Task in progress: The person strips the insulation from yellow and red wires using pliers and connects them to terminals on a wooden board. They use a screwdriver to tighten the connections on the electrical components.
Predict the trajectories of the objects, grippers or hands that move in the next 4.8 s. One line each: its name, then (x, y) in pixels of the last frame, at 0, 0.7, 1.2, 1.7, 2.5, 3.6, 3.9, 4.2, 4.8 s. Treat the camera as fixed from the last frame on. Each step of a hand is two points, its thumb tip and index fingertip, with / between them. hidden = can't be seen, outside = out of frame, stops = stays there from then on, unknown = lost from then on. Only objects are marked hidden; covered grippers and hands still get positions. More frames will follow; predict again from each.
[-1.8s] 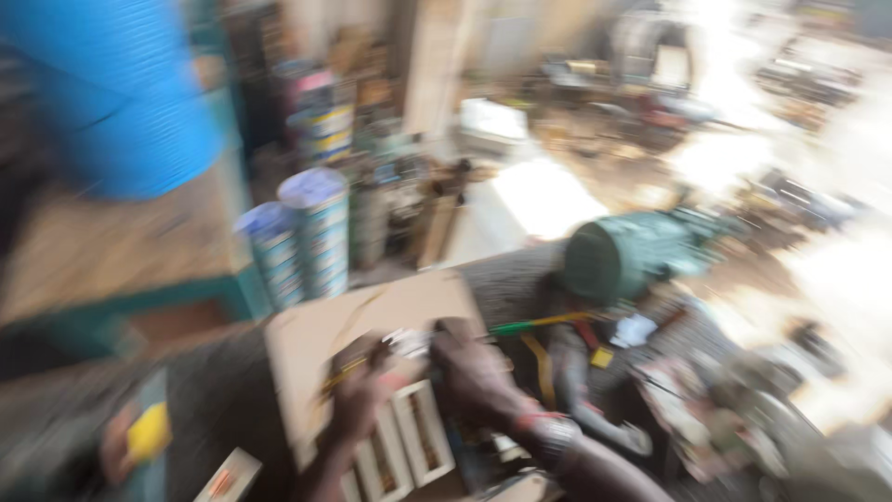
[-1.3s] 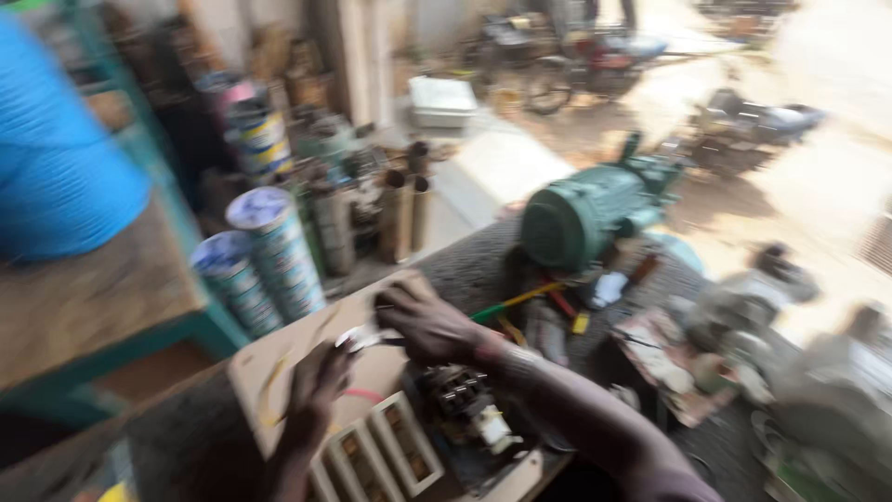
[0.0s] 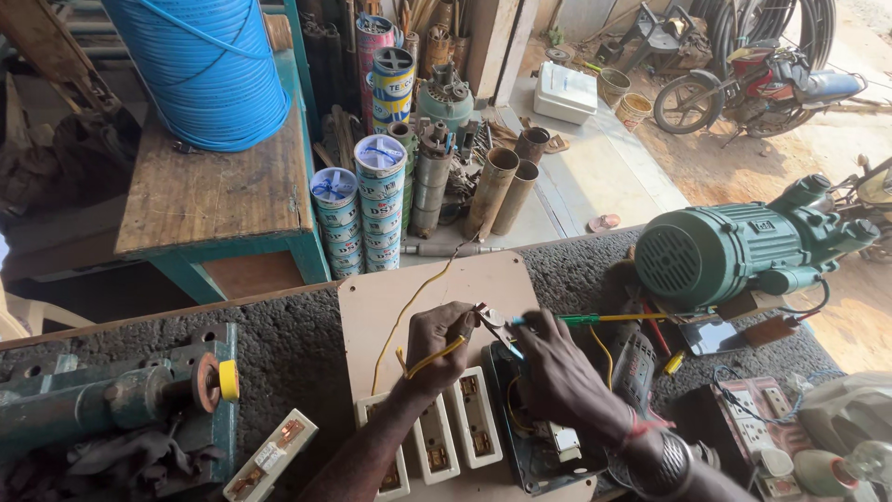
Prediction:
teal-handled pliers: (502, 330) (478, 302) (473, 296) (522, 373) (486, 297) (511, 314) (487, 299) (507, 312) (567, 273)
red wire: (479, 310) (474, 334) (472, 331) (497, 330) hidden (489, 314) (483, 331) (481, 302) (459, 291)
thick yellow wire: (429, 358) (424, 337) (423, 333) (449, 364) (445, 340) (443, 350) (426, 320) (428, 335) (427, 360)
left hand: (473, 315)/(479, 318) (467, 339)/(470, 355) (461, 337)/(465, 352) (488, 337)/(491, 326) (485, 337)/(498, 346) (484, 324)/(487, 340) (471, 328)/(474, 347) (497, 331)/(478, 327) (486, 293)/(464, 303)
right hand: (524, 369)/(506, 320) (492, 279)/(483, 271) (474, 267)/(465, 268) (523, 423)/(524, 378) (472, 252)/(454, 265) (517, 324)/(516, 305) (496, 286)/(489, 274) (517, 329)/(511, 314) (557, 323)/(529, 262)

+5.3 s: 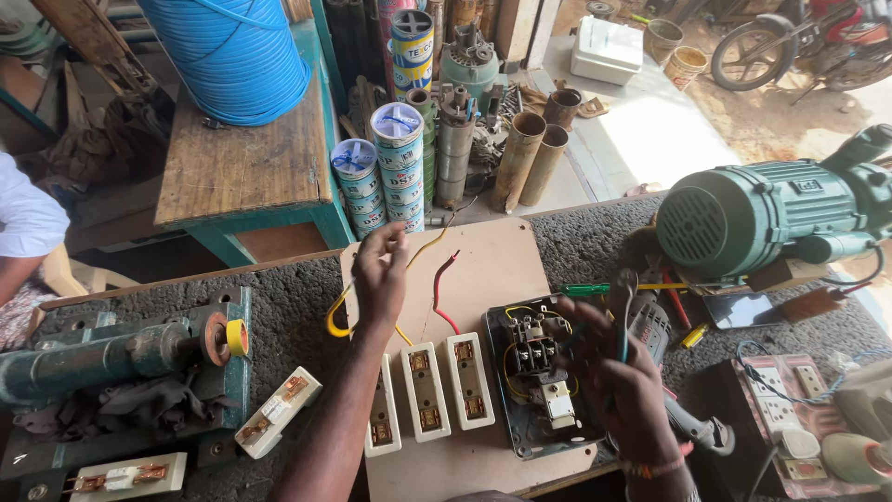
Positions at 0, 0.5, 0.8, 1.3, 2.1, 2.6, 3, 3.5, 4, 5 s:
teal-handled pliers: (623, 318) (638, 376) (627, 328) (602, 276) (588, 252) (575, 253) stops
green-handled screwdriver with yellow shaft: (608, 289) (608, 289) (608, 289) (608, 289) (620, 249) (576, 226) (618, 243) (620, 271) (606, 254) (587, 244)
thick yellow wire: (333, 318) (330, 289) (349, 330) (423, 308) stops
left hand: (404, 241)/(403, 228) (406, 212)/(410, 209) (414, 250)/(416, 240) (519, 328)/(517, 302) (531, 302)/(537, 312) (533, 299)/(527, 306) (533, 332)/(540, 322) (446, 320)/(430, 294) (468, 335)/(484, 314) (486, 336)/(495, 318)
right hand: (597, 377)/(576, 305) (614, 416)/(588, 358) (613, 356)/(626, 348) (590, 301)/(603, 295) (583, 289)/(568, 276) (592, 276)/(592, 255) (644, 303)/(673, 282) (623, 326)/(638, 311) (573, 290)/(556, 272) (514, 344)/(529, 305)

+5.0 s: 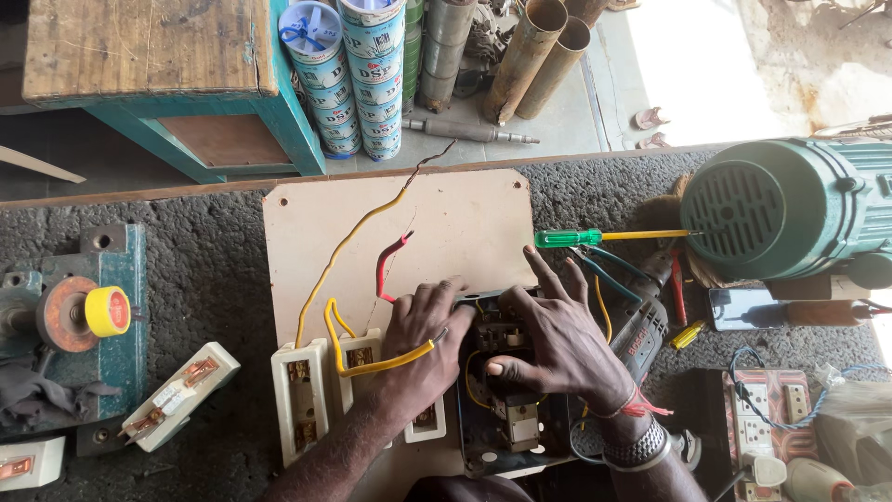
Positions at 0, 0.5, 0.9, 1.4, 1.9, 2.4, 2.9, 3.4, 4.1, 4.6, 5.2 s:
red wire: (381, 264) (381, 264) (381, 264) (381, 264) (381, 264) (458, 221) (460, 266) (467, 272) (474, 289) stops
left hand: (450, 333)/(464, 309) (450, 335)/(465, 307) (455, 335)/(467, 313) (451, 335)/(465, 312) (444, 326)/(467, 317) (460, 224)/(471, 247) (472, 264)/(463, 262) (475, 271)/(465, 264) (444, 277)/(472, 270) (459, 281)/(473, 267) (469, 287)/(473, 274)
right hand: (484, 367)/(511, 302) (473, 373)/(500, 299) (473, 371)/(500, 302) (471, 358)/(492, 303) (474, 361)/(489, 303) (526, 250)/(517, 235) (485, 271)/(484, 270) (497, 289)/(484, 282) (520, 276)/(494, 261) (512, 278)/(492, 262) (502, 290)/(485, 287)

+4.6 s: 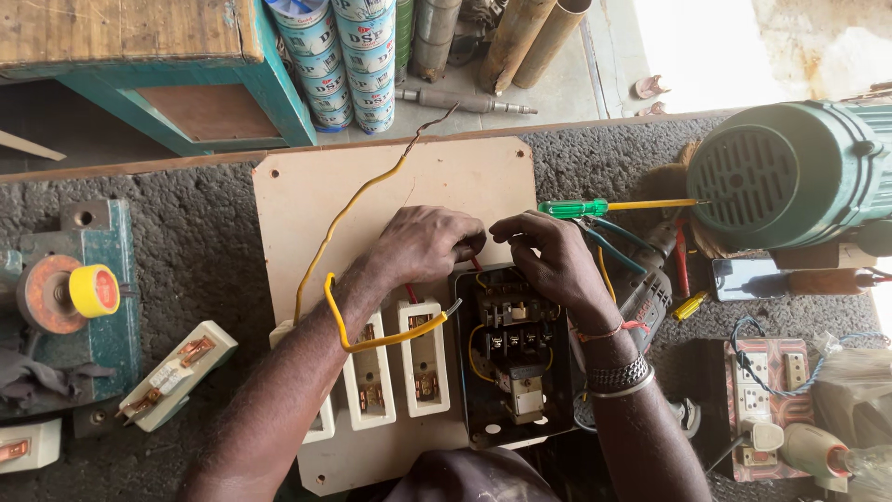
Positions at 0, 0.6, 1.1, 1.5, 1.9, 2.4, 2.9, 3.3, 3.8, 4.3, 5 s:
left hand: (462, 254)/(476, 239) (472, 260)/(476, 246) (468, 262)/(465, 247) (469, 256)/(467, 245) (459, 242)/(462, 243) (473, 256)/(468, 248) (474, 255)/(469, 254) (464, 254)/(471, 259) (459, 243)/(477, 265) (451, 234)/(455, 251) (445, 258)/(452, 265)
right hand: (517, 249)/(497, 232) (506, 262)/(490, 259) (528, 261)/(514, 254) (521, 304)/(505, 264) (520, 309)/(520, 233) (520, 311)/(512, 254) (521, 314)/(510, 262) (521, 314)/(507, 261) (523, 312)/(506, 270) (527, 320)/(498, 271) (529, 316)/(512, 248)

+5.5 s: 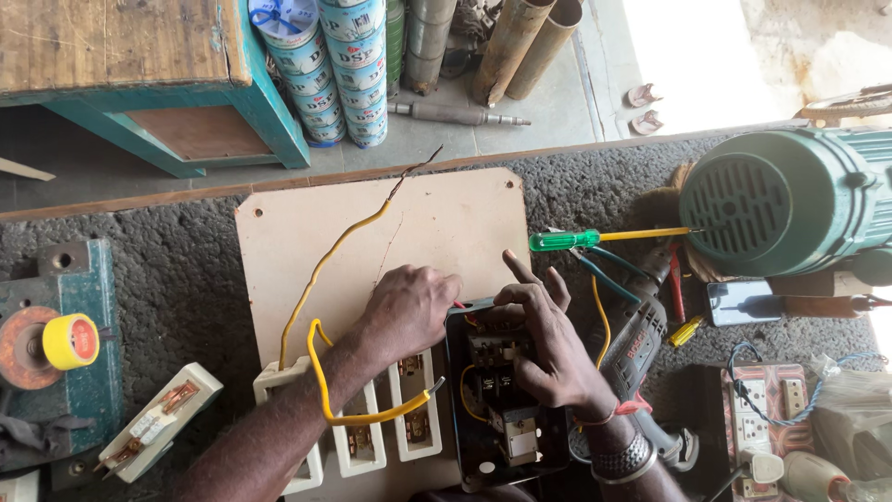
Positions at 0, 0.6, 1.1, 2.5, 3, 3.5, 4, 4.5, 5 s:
green-handled screwdriver with yellow shaft: (604, 237) (604, 237) (604, 237) (633, 235) (708, 409) (613, 387) (602, 411) (590, 417) (579, 416)
left hand: (427, 294)/(431, 306) (432, 282)/(453, 288) (442, 298)/(457, 294) (454, 295)/(460, 290) (449, 296)/(460, 295) (457, 305)/(456, 299) stops
right hand: (521, 368)/(507, 285) (510, 360)/(497, 297) (504, 358)/(492, 292) (571, 260)/(556, 225) (740, 439)/(777, 399) (663, 436)/(638, 369) outside/(623, 423) outside/(615, 415) outside/(604, 432)

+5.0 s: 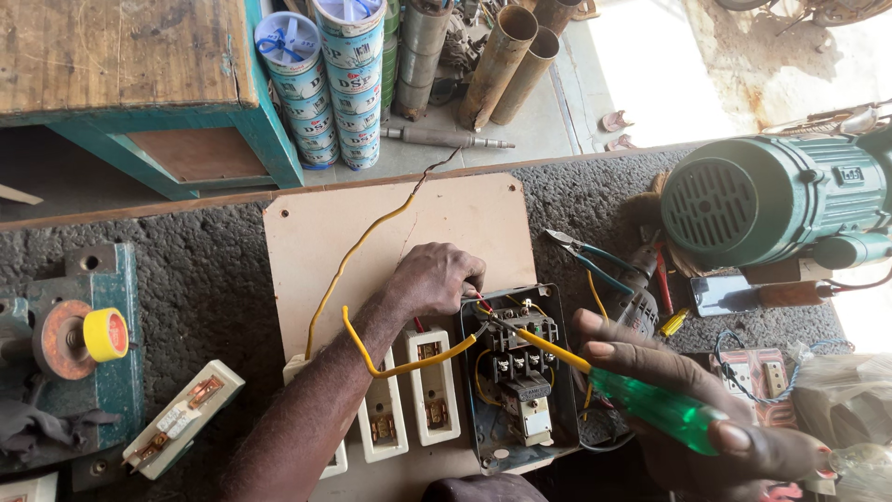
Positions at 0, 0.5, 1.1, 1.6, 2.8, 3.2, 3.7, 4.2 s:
green-handled screwdriver with yellow shaft: (592, 372) (570, 359) (544, 345) (528, 344) (553, 339) (526, 336) (535, 332) (537, 359)
left hand: (472, 296)/(471, 290) (472, 295)/(470, 289) (466, 295)/(469, 291) (453, 295)/(469, 294) (454, 292)/(480, 291) (458, 293)/(481, 292) (469, 296)/(480, 294) (459, 291)/(480, 291)
right hand: (732, 434)/(618, 372) (695, 399)/(622, 356) (672, 442)/(678, 425) (688, 420)/(651, 415) (735, 352)/(654, 368) (710, 379)/(638, 389) (771, 406)/(656, 413) (720, 450)/(664, 439)

